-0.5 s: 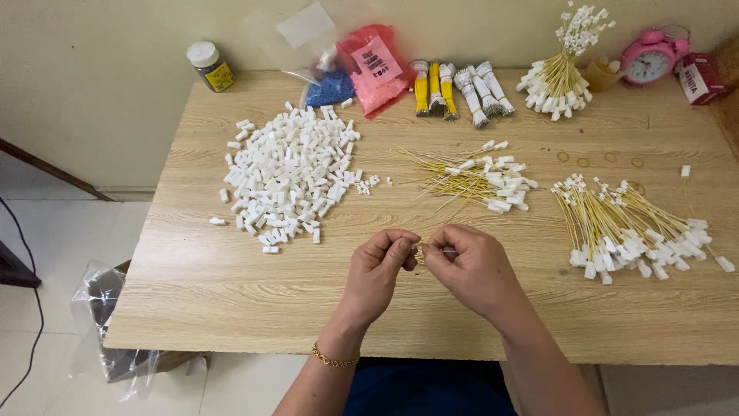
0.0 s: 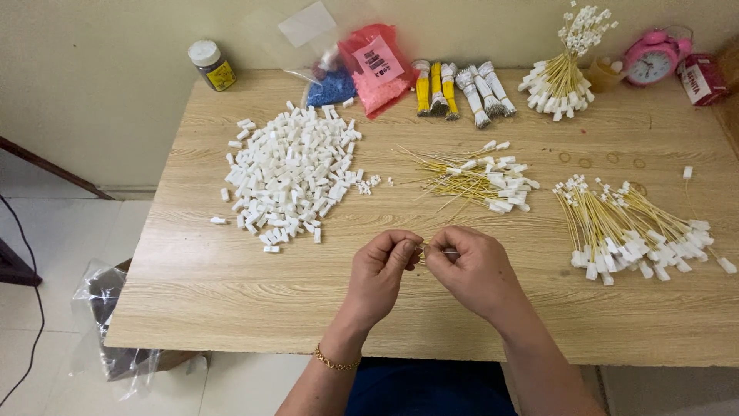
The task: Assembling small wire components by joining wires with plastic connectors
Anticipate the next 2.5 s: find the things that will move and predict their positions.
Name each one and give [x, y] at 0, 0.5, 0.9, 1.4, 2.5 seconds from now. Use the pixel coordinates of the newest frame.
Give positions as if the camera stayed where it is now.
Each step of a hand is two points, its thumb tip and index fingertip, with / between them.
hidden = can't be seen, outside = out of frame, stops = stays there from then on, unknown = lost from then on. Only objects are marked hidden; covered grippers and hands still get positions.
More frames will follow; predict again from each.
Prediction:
left hand: [410, 241]/[418, 238] [411, 247]/[421, 240] [408, 244]/[416, 240] [394, 235]/[403, 227] [405, 241]/[413, 233]
right hand: [429, 252]/[431, 259] [429, 252]/[433, 259] [421, 250]/[423, 253] [427, 247]/[417, 247] [423, 245]/[429, 254]

